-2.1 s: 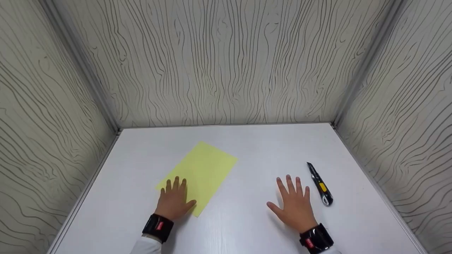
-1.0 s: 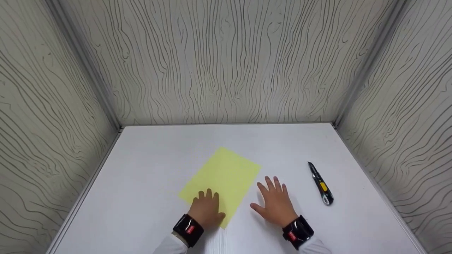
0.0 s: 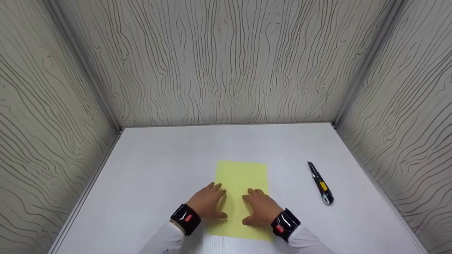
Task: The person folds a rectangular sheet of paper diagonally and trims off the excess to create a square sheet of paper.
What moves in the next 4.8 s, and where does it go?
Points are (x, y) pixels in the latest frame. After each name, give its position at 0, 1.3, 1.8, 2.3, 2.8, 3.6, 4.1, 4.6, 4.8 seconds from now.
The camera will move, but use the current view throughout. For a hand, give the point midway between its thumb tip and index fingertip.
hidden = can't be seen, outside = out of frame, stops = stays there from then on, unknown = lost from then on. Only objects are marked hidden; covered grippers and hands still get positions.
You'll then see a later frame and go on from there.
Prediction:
yellow sheet of paper: (241, 198) (238, 199) (239, 198) (238, 196) (235, 191) (235, 190) (232, 184) stops
left hand: (232, 210) (237, 211) (237, 211) (236, 211) (229, 214) (224, 206) (224, 204) (225, 203) (229, 198)
right hand: (249, 215) (253, 218) (253, 220) (253, 219) (251, 213) (255, 210) (265, 208) (274, 204) (271, 201)

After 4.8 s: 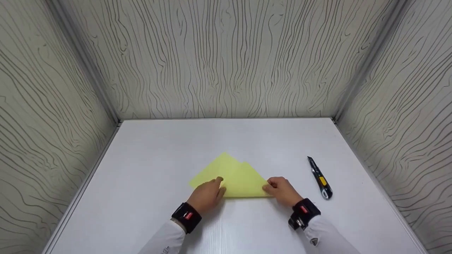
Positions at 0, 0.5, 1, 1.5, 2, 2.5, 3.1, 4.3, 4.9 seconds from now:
left hand: (229, 191) (239, 193) (243, 199) (245, 202) stops
right hand: (271, 195) (269, 191) (266, 188) (266, 187) (266, 187) (262, 182) (252, 204) stops

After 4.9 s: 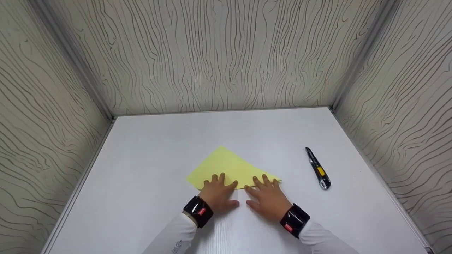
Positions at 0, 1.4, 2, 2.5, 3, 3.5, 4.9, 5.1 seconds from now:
left hand: (244, 198) (244, 196) (244, 196) (244, 197) (247, 200) (247, 200) (239, 184) (236, 184)

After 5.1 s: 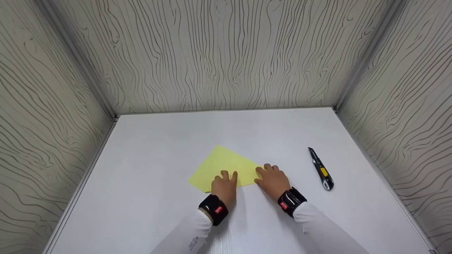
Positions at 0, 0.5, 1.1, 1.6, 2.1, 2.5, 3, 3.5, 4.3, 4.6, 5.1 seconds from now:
yellow sheet of paper: (227, 169) (226, 170) (226, 169) (227, 169) (227, 169) (229, 168) (233, 174) (235, 176) (235, 178) (238, 183) (239, 184)
left hand: (238, 184) (243, 193) (248, 197) (249, 197) (249, 198) (245, 196) (234, 187) (234, 186) (241, 189) (244, 194) unknown
right hand: (261, 181) (263, 182) (265, 193) (279, 194) (282, 194) (281, 200) (273, 223) (272, 227) (262, 204) (260, 184) (256, 179)

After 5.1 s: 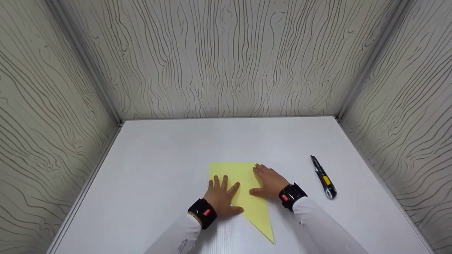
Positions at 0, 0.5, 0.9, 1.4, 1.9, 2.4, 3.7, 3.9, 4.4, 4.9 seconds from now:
yellow sheet of paper: (241, 191) (241, 191) (242, 191) (241, 189) (244, 183) (245, 178) (251, 179) (252, 180) (255, 184) (259, 191)
right hand: (258, 186) (257, 188) (256, 187) (254, 183) (259, 179) (263, 174) (270, 176) (271, 176) stops

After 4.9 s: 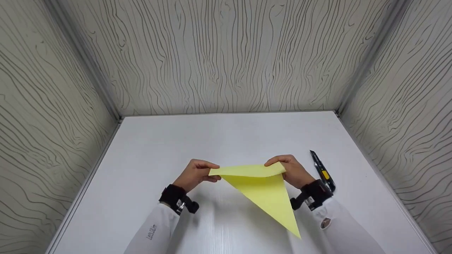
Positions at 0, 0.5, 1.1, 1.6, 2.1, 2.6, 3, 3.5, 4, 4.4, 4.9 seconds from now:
yellow sheet of paper: (258, 186) (258, 188) (254, 189) (253, 191) (250, 192) (251, 194) (250, 196) (250, 197) (253, 197) (251, 197) (246, 195)
left hand: (224, 175) (223, 176) (228, 178) (225, 179) (226, 178) (232, 183) (242, 183) (243, 184) (246, 184) (245, 182) (240, 181)
right hand: (273, 171) (277, 172) (269, 179) (269, 178) (267, 184) (266, 184) (264, 185) (265, 188) (254, 184) (250, 182) (254, 182)

